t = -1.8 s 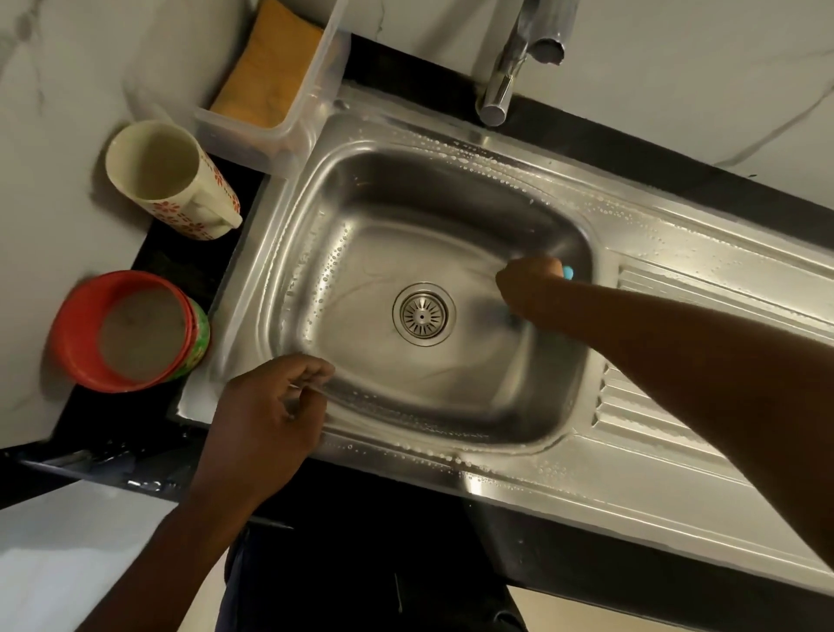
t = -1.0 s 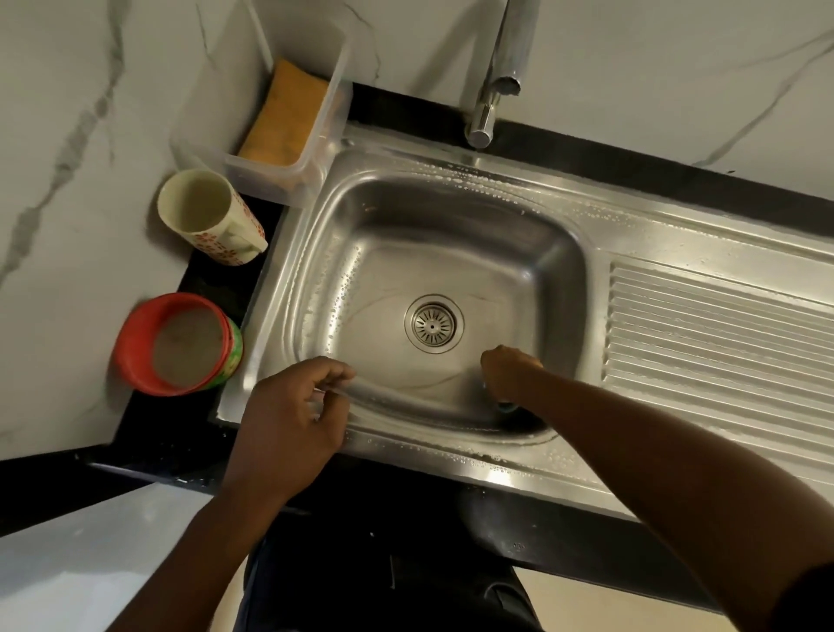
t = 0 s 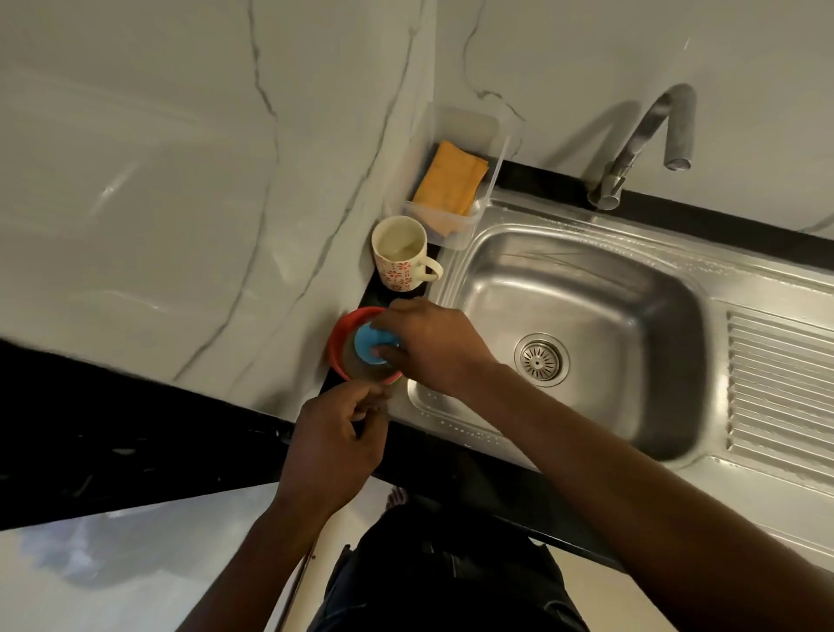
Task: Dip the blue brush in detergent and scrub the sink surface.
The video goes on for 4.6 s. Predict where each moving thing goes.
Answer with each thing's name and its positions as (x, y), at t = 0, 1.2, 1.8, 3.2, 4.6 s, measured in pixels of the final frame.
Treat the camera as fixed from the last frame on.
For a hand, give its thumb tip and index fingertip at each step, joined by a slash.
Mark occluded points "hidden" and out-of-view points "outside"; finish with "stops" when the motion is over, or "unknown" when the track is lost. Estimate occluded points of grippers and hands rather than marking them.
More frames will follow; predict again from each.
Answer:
blue scrub brush: (379, 341) (594, 277) (607, 284) (637, 297) (581, 274)
left hand: (382, 408)/(400, 397) (491, 350)/(516, 343) (481, 364)/(506, 355) (496, 355)/(519, 349) (490, 355)/(513, 345)
right hand: (380, 348)/(375, 323) (596, 280)/(601, 273) (609, 284)/(617, 282) (643, 298)/(652, 296) (582, 276)/(595, 277)

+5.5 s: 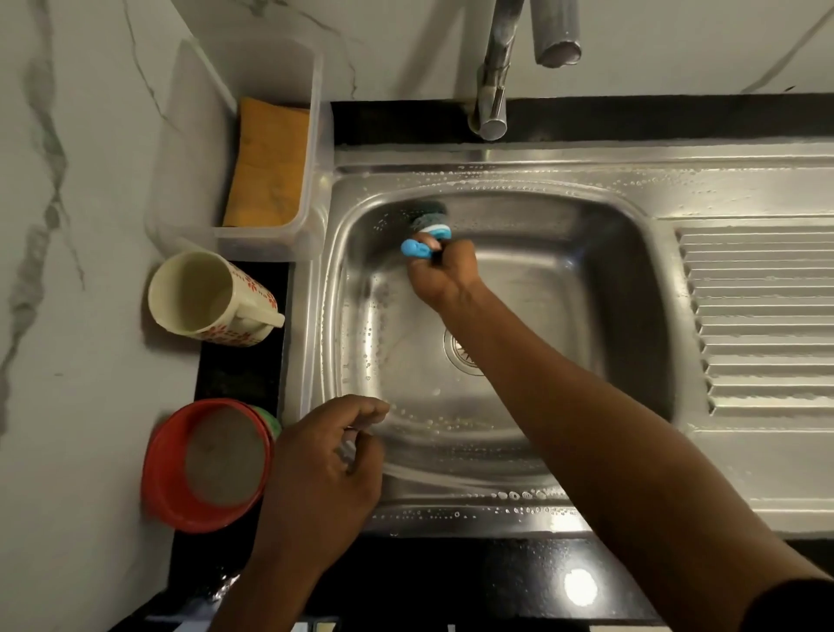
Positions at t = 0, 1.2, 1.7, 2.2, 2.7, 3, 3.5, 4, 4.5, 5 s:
blue scrub brush: (426, 238) (479, 219) (500, 249) (453, 263) (575, 245) (600, 233) (604, 246) (611, 229) (626, 379) (591, 316)
left hand: (365, 436)/(390, 411) (374, 421)/(399, 398) (381, 424)/(405, 401) (389, 425)/(414, 402) (411, 430)/(434, 404) (429, 416)/(451, 391) (425, 408)/(447, 381) (431, 408)/(454, 381) (432, 413)/(454, 388) (422, 422)/(445, 395)
right hand: (433, 251)/(439, 241) (482, 223)/(492, 212) (503, 252)/(519, 253) (446, 258)/(457, 253) (577, 276)/(553, 265) (595, 259)/(585, 255) (581, 269)/(572, 263) (593, 259)/(580, 250) (634, 388)/(627, 363) (583, 331)/(574, 320)

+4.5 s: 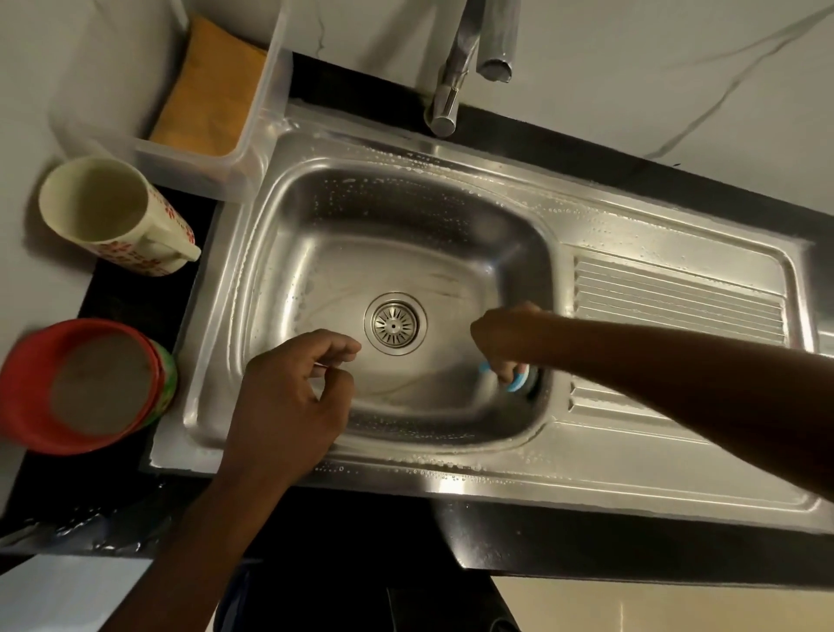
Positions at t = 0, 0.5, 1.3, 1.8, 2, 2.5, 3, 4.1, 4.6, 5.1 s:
blue scrub brush: (512, 373) (498, 317) (504, 274) (502, 382) (499, 404) (230, 343) (60, 401) (334, 372) (328, 284) (334, 250)
left hand: (336, 369)/(359, 348) (324, 376)/(351, 353) (308, 380)/(334, 354) (293, 406)/(322, 383) (257, 422)/(285, 400) (122, 486)/(131, 473) outside/(14, 532) (263, 403)/(278, 389) (289, 366)/(300, 351) (292, 358)/(306, 340)
right hand: (517, 381)/(516, 359) (489, 329)/(484, 318) (500, 284)/(495, 278) (495, 394)/(500, 355) (481, 408)/(510, 394) (213, 358)/(231, 335) (52, 417)/(49, 370) (335, 384)/(338, 358) (325, 294)/(336, 274) (328, 259)/(339, 245)

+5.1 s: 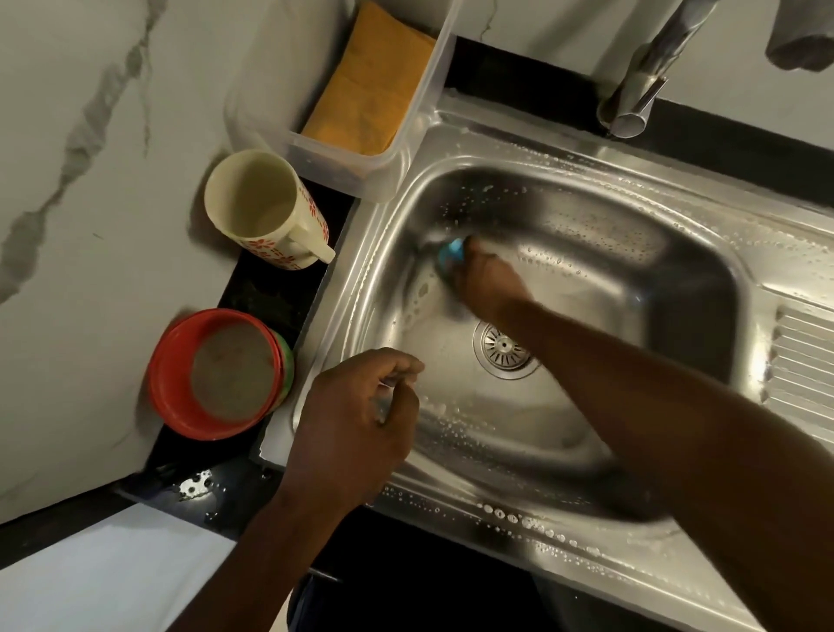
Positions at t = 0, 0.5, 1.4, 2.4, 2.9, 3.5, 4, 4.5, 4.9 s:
blue scrub brush: (456, 255) (468, 245) (570, 311) (612, 312) (517, 403) (520, 418) (506, 431) (515, 434) (513, 367)
left hand: (406, 382)/(424, 365) (407, 373)/(426, 359) (439, 377)/(459, 366) (447, 373)/(465, 366) (424, 383)/(447, 373) (429, 384)/(447, 374) (426, 391)/(447, 380) (444, 392)/(465, 384) (430, 389)/(450, 379)
right hand: (449, 265)/(462, 250) (465, 252)/(477, 241) (565, 312)/(572, 312) (608, 323)/(616, 321) (511, 412)/(520, 394) (523, 427)/(519, 397) (502, 423)/(511, 421) (514, 431)/(519, 421) (512, 378)/(517, 350)

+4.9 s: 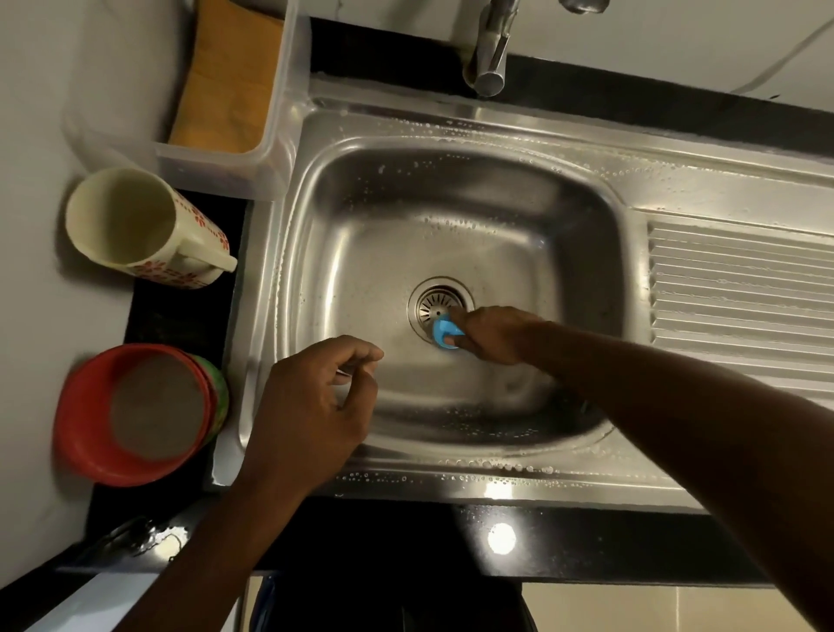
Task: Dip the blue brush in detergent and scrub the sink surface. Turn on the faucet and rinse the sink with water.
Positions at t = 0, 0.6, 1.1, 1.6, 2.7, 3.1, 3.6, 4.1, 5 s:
blue scrub brush: (450, 331) (355, 242) (502, 287) (481, 393) (522, 323) (503, 366) (435, 355) (239, 503) (161, 528)
left hand: (366, 368)/(383, 354) (343, 375)/(361, 357) (369, 378)/(389, 367) (386, 369)/(406, 364) (386, 372)/(404, 365) (365, 407)/(389, 399) (203, 496)/(223, 480) outside outside
right hand: (451, 341)/(450, 315) (351, 248)/(363, 233) (499, 286)/(509, 293) (486, 397)/(489, 381) (529, 345)/(533, 330) (506, 389)/(514, 376) (439, 397)/(444, 409) (242, 594)/(241, 557) (139, 610)/(161, 567)

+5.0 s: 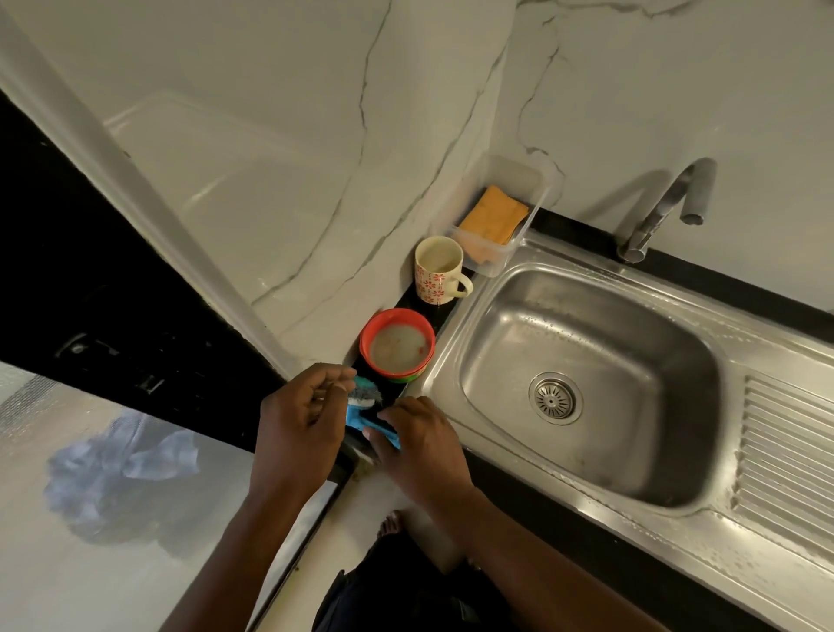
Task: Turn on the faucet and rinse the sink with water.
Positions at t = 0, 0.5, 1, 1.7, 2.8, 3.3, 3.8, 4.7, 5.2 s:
blue scrub brush: (366, 414) (388, 372) stops
cream mug with red pattern: (440, 270) (440, 270) (439, 267) (465, 281) (624, 305) (625, 298) (628, 288) stops
chrome faucet handle: (635, 250) (635, 250) (635, 250) (635, 250) (642, 248) (630, 245) (654, 230) stops
left hand: (333, 388)/(353, 375) (427, 336)/(442, 331) (431, 292)/(439, 277) (462, 285)/(467, 273) (600, 253)/(642, 235) (581, 270)/(611, 238) (597, 262)/(607, 257) (604, 261)/(615, 255) (607, 268)/(619, 260)
right hand: (369, 427)/(379, 419) (469, 338)/(466, 337) (453, 263)/(458, 267) (484, 275)/(479, 306) (655, 306)/(638, 324) (653, 298)/(637, 318) (661, 286)/(643, 302) (667, 278)/(646, 295) (666, 285)/(649, 299)

